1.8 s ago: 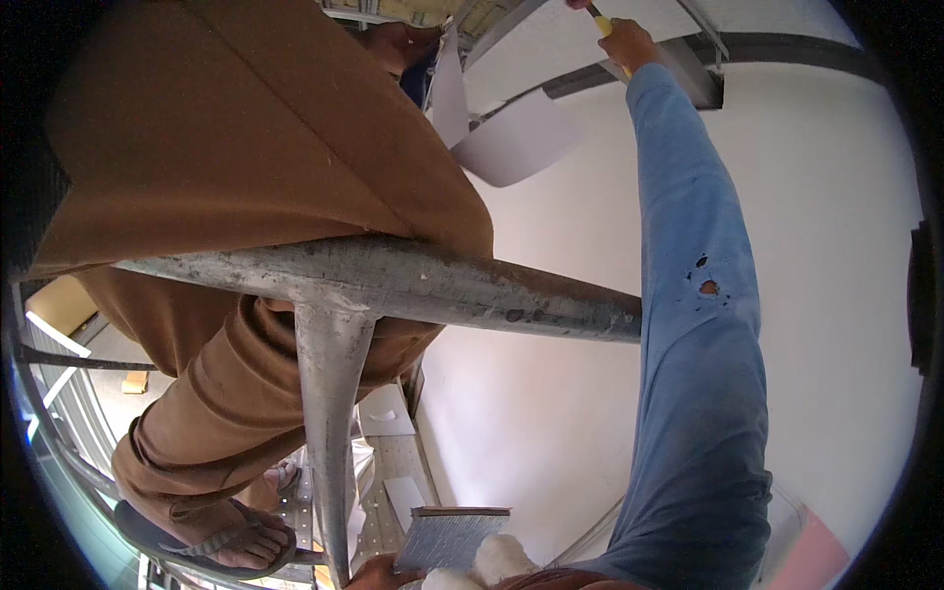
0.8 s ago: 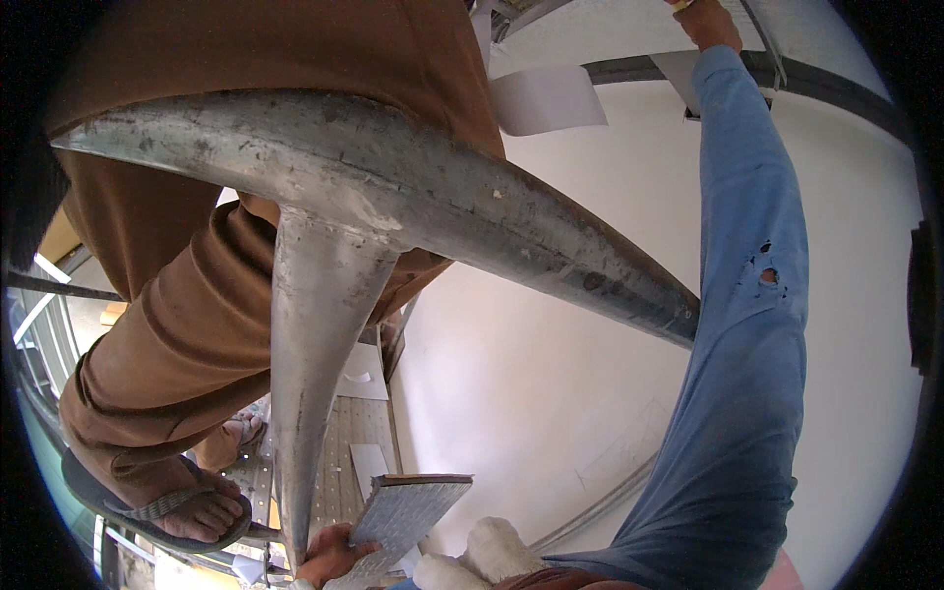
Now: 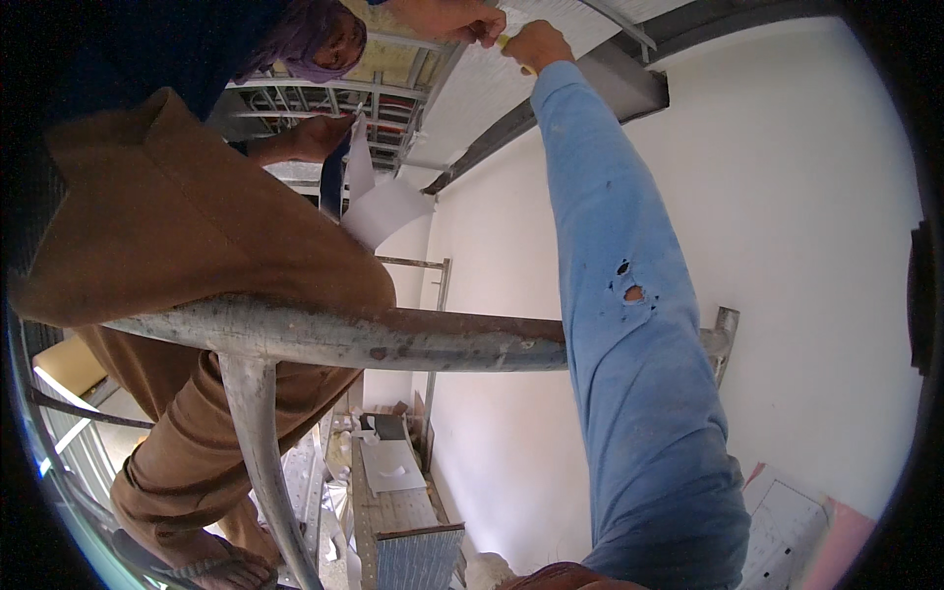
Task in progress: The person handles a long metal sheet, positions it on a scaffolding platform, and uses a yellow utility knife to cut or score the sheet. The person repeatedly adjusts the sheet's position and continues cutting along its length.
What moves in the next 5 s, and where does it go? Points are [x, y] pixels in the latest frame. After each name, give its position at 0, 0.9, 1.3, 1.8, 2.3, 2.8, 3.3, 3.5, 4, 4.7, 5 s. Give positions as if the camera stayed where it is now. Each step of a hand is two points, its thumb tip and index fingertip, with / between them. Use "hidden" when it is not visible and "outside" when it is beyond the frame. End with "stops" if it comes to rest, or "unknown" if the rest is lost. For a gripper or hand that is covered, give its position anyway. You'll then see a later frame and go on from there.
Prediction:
long silver foil-faced panel: [417, 569] [429, 586] outside stops
yellow utility knife: [507, 44] [529, 32] [531, 29] [533, 27] [534, 24] [536, 23] [539, 21] [541, 21] [544, 19] [549, 16] [557, 15]
right hand: [507, 49]/[521, 50] [546, 25]/[550, 25] [548, 23]/[553, 25] [549, 21]/[554, 22] [550, 19]/[554, 19] [548, 21]/[559, 17] [549, 22]/[563, 17] [551, 19]/[565, 15] [554, 17]/[567, 13] [556, 16]/[570, 13] [563, 17]/[580, 13]

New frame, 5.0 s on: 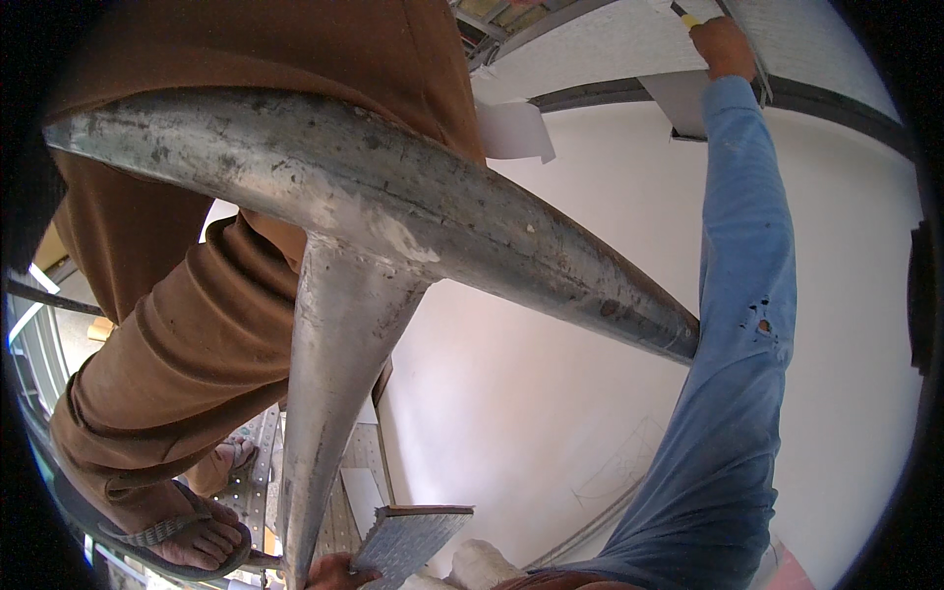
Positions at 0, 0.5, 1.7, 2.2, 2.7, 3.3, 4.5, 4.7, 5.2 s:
long silver foil-faced panel: [395, 555] [397, 556] [371, 579] outside outside hidden hidden hidden outside
yellow utility knife: [690, 22] [695, 38] [618, 558] outside outside hidden hidden hidden hidden
left hand: [379, 575]/[369, 566] [382, 577]/[366, 566] [366, 582]/[347, 569] outside outside unknown
right hand: [697, 28]/[711, 32] [694, 45]/[702, 39] [584, 559]/[575, 552] outside outside outside unknown

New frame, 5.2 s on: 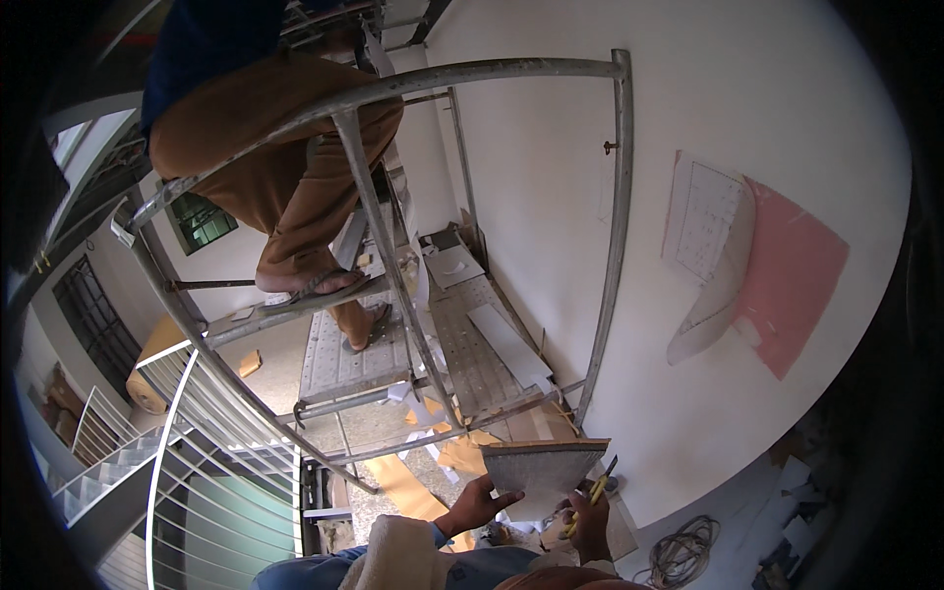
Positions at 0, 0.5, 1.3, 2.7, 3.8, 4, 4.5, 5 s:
long silver foil-faced panel: [540, 481] [542, 483] [618, 447] [619, 410] [571, 474] [559, 477] [517, 479] [508, 481]
yellow utility knife: [597, 490] [598, 492] [654, 471] [637, 449] [620, 489] [610, 490] [567, 495] [549, 506]
left hand: [519, 495]/[517, 485] [457, 532]/[446, 525] [485, 217]/[456, 193] [492, 209]/[488, 207] [454, 537]/[450, 529] [445, 545]/[441, 540] [414, 546]/[416, 545] [414, 552]/[422, 553]
right hand: [573, 494]/[576, 484] [573, 498]/[577, 488] [633, 467]/[638, 466] [623, 434]/[630, 436] [595, 493]/[600, 486] [584, 495]/[590, 488] [545, 497]/[549, 489] [528, 501]/[538, 492]

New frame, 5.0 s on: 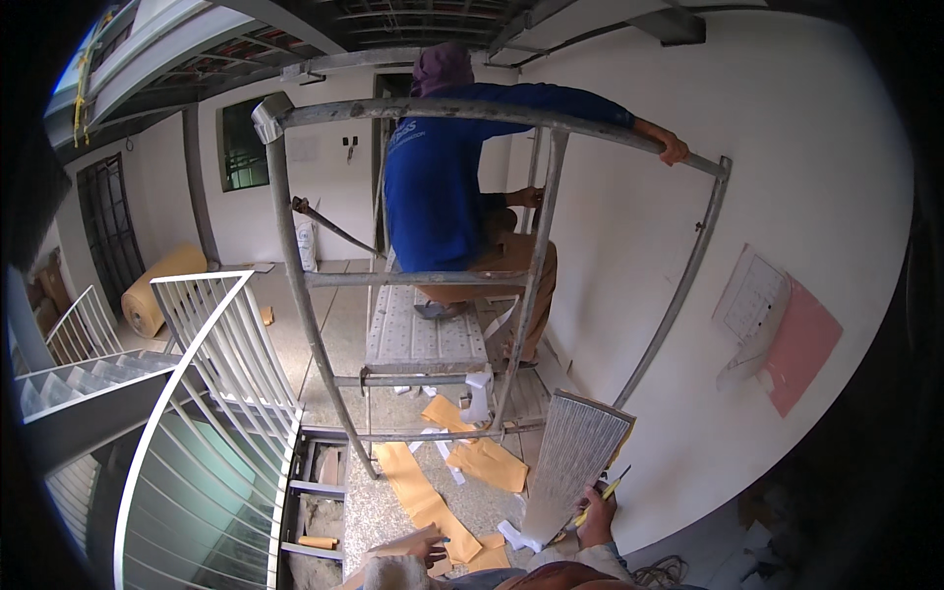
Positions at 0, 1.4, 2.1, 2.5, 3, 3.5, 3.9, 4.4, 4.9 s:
long silver foil-faced panel: [569, 472] [519, 445] [504, 453] [504, 452] [492, 449] [502, 435] [529, 444] [508, 460] [510, 487]
yellow utility knife: [602, 497] [602, 430] [575, 446] [560, 449] [596, 448] [613, 453] [588, 421] [594, 450] [620, 471]
left hand: [442, 538]/[443, 541] [490, 413]/[490, 416] [468, 433]/[474, 437] [475, 435]/[476, 441] [463, 429]/[465, 433] [476, 418]/[477, 423] [503, 429]/[505, 434] [479, 452]/[474, 438] [445, 432]/[457, 431]
right hand: [587, 490]/[593, 485] [587, 434]/[581, 425] [563, 445]/[561, 443] [547, 457]/[548, 458] [579, 441]/[576, 444] [598, 454]/[595, 455] [571, 415]/[565, 421] [580, 451]/[582, 457] [608, 472]/[600, 471]

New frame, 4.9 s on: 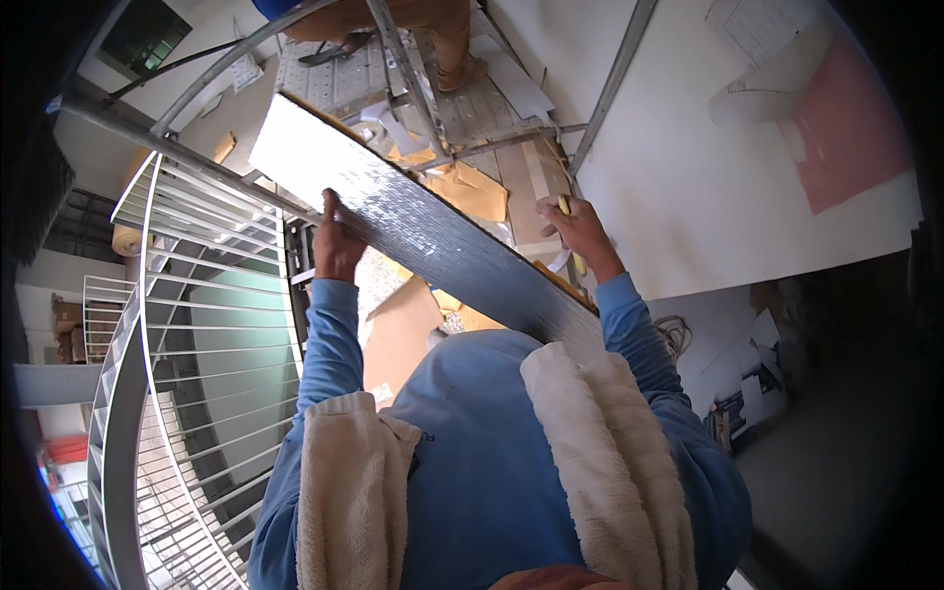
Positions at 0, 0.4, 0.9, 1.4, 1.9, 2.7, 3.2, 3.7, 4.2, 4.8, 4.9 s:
long silver foil-faced panel: [425, 236] [416, 248] [403, 254] [390, 261] [393, 265] [370, 203] [380, 198] [403, 188] [421, 190] [377, 215] [381, 219]
yellow utility knife: [565, 211] [547, 248] [543, 232] [517, 249] [501, 253] [447, 176] [447, 183] [481, 123] [450, 83] [553, 254] [555, 262]
left hand: [325, 193]/[346, 184] [294, 202]/[319, 190] [276, 213]/[292, 203] [247, 213]/[267, 204] [244, 222]/[262, 214] [297, 179]/[321, 174] [318, 175]/[336, 177] [356, 177]/[378, 176] [390, 190]/[411, 186] [240, 167]/[258, 158] [234, 170]/[253, 160]
right hand: [544, 212]/[539, 208] [527, 260]/[527, 257] [521, 232]/[524, 233] [501, 261]/[503, 256] [485, 253]/[500, 251] [417, 181]/[418, 180] [430, 166]/[439, 165] [436, 116]/[447, 114] [399, 81]/[415, 79] [523, 255]/[517, 218] [523, 272]/[522, 237]

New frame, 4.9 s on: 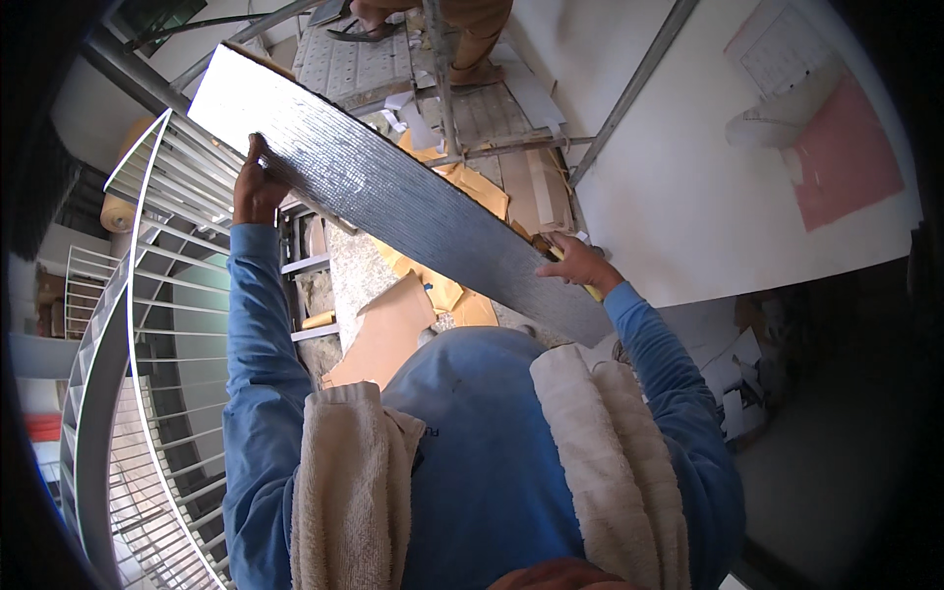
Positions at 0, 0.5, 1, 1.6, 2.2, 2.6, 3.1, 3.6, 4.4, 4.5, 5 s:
long silver foil-faced panel: [404, 204] [369, 187] [349, 175] [369, 186] [388, 202] [433, 166] [408, 121] [407, 166] [463, 249] [454, 259] [435, 323]
yellow utility knife: [569, 263] [524, 238] [512, 207] [518, 188] [595, 225] [598, 277] [588, 282] [606, 279] [656, 307] [655, 311] [627, 323]
left hand: [254, 136]/[275, 129] [399, 230]/[401, 215] [396, 223]/[396, 205] [372, 207]/[372, 191] [363, 200]/[373, 190] [389, 159]/[429, 159] [371, 160]/[440, 153] [405, 191]/[410, 179] [355, 241]/[371, 228] [357, 256]/[371, 246] [375, 337]/[379, 328]
right hand: [539, 269]/[538, 236] [486, 241]/[496, 220] [479, 218]/[474, 207] [491, 180]/[490, 177] [570, 210]/[571, 197] [558, 246]/[560, 242] [556, 252]/[554, 258] [581, 240]/[577, 246] [638, 267]/[629, 270] [638, 269]/[629, 271] [619, 310]/[617, 312]

